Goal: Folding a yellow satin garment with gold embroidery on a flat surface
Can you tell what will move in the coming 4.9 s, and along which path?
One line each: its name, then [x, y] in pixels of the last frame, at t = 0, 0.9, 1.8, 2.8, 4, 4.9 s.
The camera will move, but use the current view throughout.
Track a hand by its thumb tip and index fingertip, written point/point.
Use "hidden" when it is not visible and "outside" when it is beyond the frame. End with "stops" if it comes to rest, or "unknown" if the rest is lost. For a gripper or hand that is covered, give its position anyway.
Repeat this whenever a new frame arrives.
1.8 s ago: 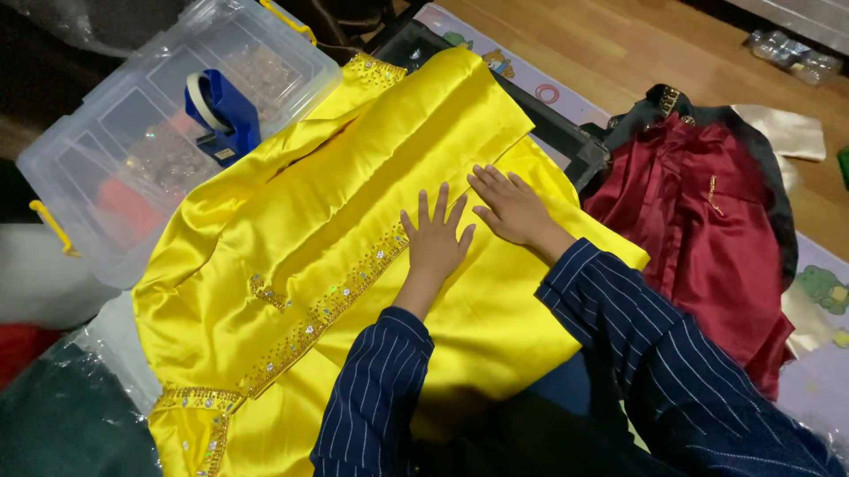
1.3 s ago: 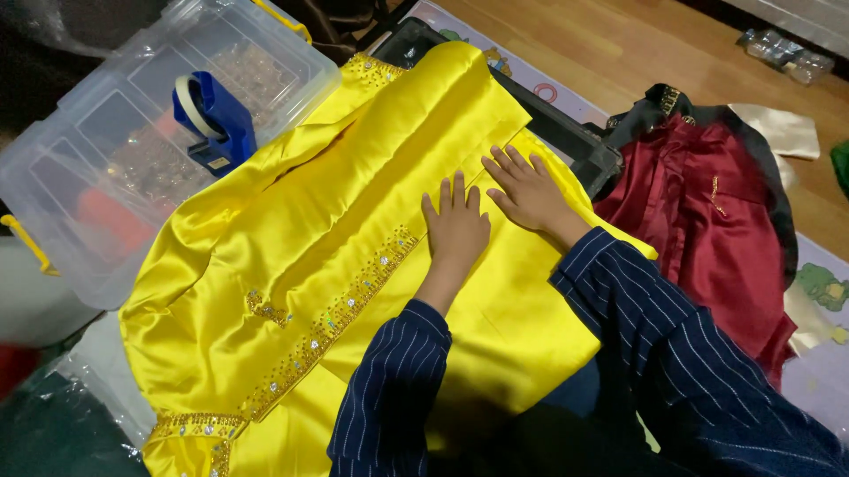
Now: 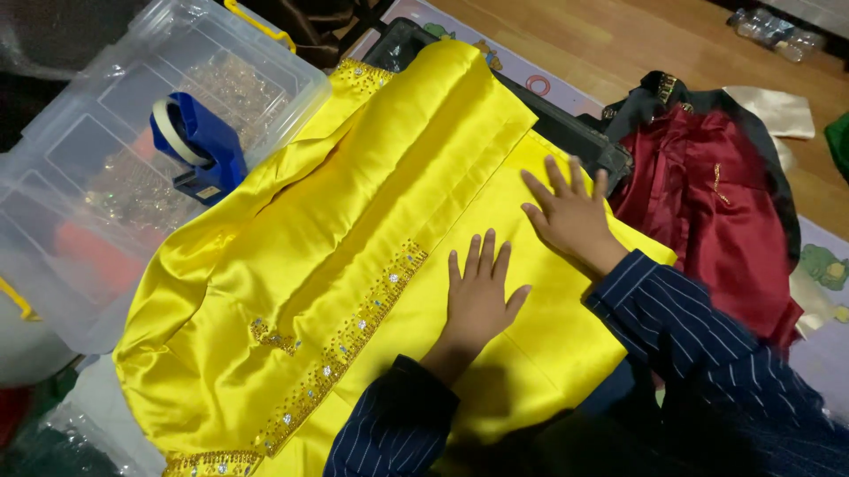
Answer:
yellow satin garment with gold embroidery: [378, 278] [405, 301] [378, 298] [370, 309] [338, 329] [340, 323]
left hand: [528, 286]/[507, 244] [597, 389]/[604, 338] [469, 285]/[466, 292] [444, 393]/[428, 378] outside/[271, 423] [213, 448]/[176, 422]
right hand: [527, 205]/[527, 176] [620, 198]/[625, 217] [530, 198]/[546, 161] [478, 231]/[476, 231] [353, 343]/[352, 340] [391, 404]/[399, 401]

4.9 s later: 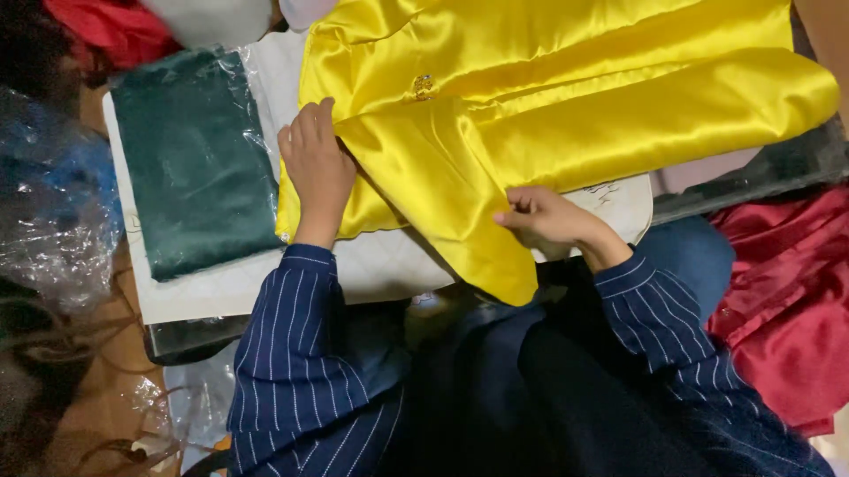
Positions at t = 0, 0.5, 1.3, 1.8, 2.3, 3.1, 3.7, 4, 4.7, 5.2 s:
yellow satin garment with gold embroidery: [511, 119] [516, 100] [515, 91] [515, 83] [528, 92] [559, 89] [559, 86] [560, 84] [555, 85] [564, 83]
left hand: [334, 149]/[331, 100] [434, 170]/[435, 149] [423, 139]/[414, 140] [489, 206]/[502, 180] [525, 191]/[567, 162] [703, 147]/[722, 97] [716, 164]/[717, 109] [719, 131]/[735, 82] [733, 133]/[728, 79] [747, 152]/[768, 99]
right hand: [499, 219]/[505, 223] [524, 66]/[519, 45] [604, 119]/[612, 102] [586, 116]/[597, 78] [732, 137]/[797, 154] [744, 109]/[771, 63] [795, 101]/[804, 73] [747, 84]/[748, 45] [777, 65]/[781, 36] [800, 102]/[809, 75]

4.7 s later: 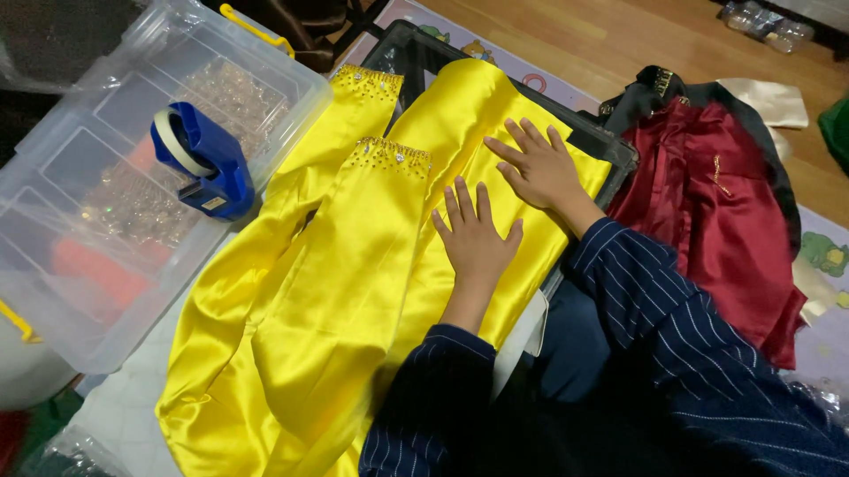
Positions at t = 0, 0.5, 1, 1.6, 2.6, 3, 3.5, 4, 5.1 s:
yellow satin garment with gold embroidery: [371, 278] [377, 272] [366, 264] [372, 256] [372, 259] [368, 258] [379, 254] [383, 253] [384, 259]
left hand: [519, 221]/[481, 188] [539, 230]/[517, 185] [564, 213]/[520, 187] [555, 214]/[524, 173] [468, 176]/[451, 157] [468, 166]/[469, 157] [486, 160]/[469, 149] [551, 204]/[514, 160] [523, 230]/[486, 189]
right hand: [501, 164]/[487, 142] [537, 175]/[526, 153] [565, 149]/[560, 125] [531, 163]/[520, 140] [513, 156]/[517, 121] [520, 143]/[532, 132] [537, 140]/[555, 140] [550, 143]/[562, 111] [505, 193]/[494, 169]

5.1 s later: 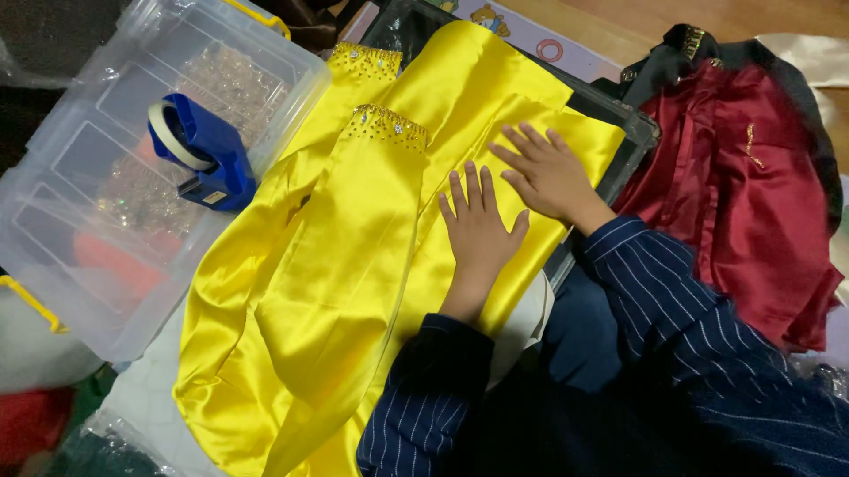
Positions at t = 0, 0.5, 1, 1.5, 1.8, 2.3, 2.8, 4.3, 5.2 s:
yellow satin garment with gold embroidery: [382, 249] [384, 256] [376, 277] [375, 282] [375, 276] stops
left hand: [526, 214]/[486, 171] [499, 235]/[468, 198] [450, 250]/[414, 230] [444, 245]/[435, 241] [460, 245]/[425, 230] [445, 243]/[423, 232] [468, 264]/[432, 235] [545, 243]/[522, 203] [548, 246]/[515, 209]
right hand: [506, 175]/[494, 148] [550, 140]/[561, 99] [480, 189]/[464, 167] [476, 182]/[488, 178] [477, 177]/[501, 169] [501, 211]/[483, 179] [508, 177]/[494, 146] [531, 206]/[512, 180] [509, 209]/[489, 186]

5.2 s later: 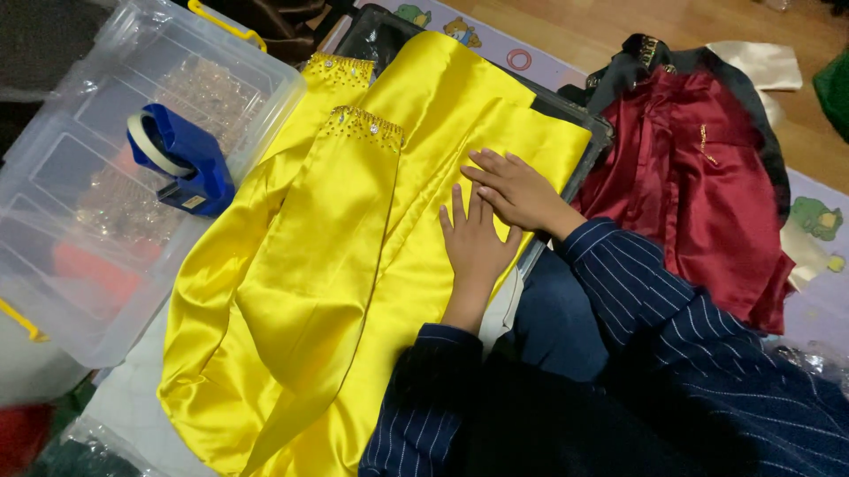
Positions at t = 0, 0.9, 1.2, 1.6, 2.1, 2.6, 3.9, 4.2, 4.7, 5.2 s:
yellow satin garment with gold embroidery: [361, 258] [377, 256] [387, 258] [397, 258] [404, 257] [406, 265] [385, 325] [384, 327] [379, 339] [379, 342]
left hand: [520, 226]/[489, 193] [446, 252]/[417, 241] [434, 254]/[409, 251] [436, 250]/[426, 254] [432, 281]/[396, 272] [415, 324]/[391, 289] outside outside outside outside
right hand: [482, 191]/[464, 170] [480, 203]/[456, 175] [451, 233]/[439, 217] [448, 226]/[456, 218] [450, 224]/[454, 216] [440, 275]/[423, 260] [405, 374]/[381, 342] [400, 376]/[380, 341] [438, 416]/[403, 417] [437, 437]/[408, 421]

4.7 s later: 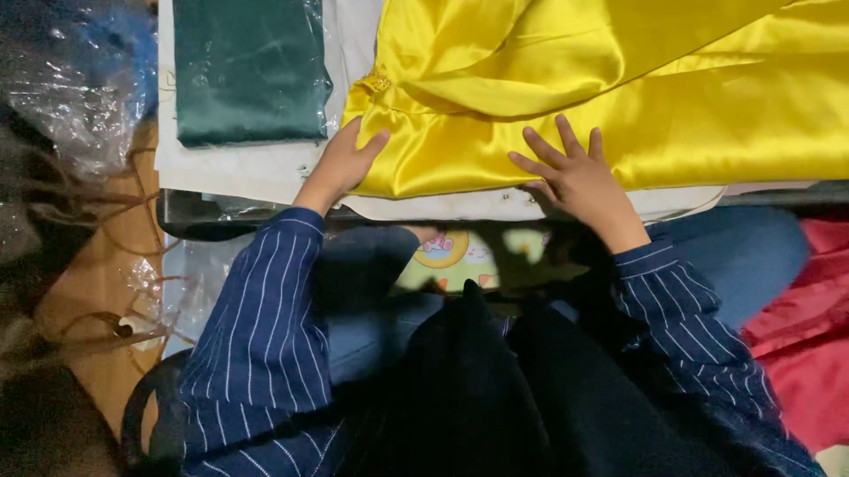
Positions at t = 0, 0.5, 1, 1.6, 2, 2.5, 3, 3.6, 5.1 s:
yellow satin garment with gold embroidery: [577, 82] [585, 78] [573, 82] [576, 88] [584, 82] [591, 80] [609, 82] [624, 84] [601, 77]
left hand: [391, 132]/[379, 126] [381, 139]/[348, 97] [480, 184]/[495, 149] [504, 200]/[496, 158] [514, 150]/[514, 130] [475, 164]/[452, 131] [560, 160]/[569, 131] [617, 162]/[627, 124] [500, 164]/[481, 131]
right hand: [529, 187]/[510, 159] [521, 193]/[516, 162] [503, 165]/[506, 129] [504, 182]/[505, 144] [528, 148]/[525, 128] [576, 141]/[597, 107] [563, 154]/[565, 107] [710, 122]/[727, 89] [597, 152]/[594, 132]

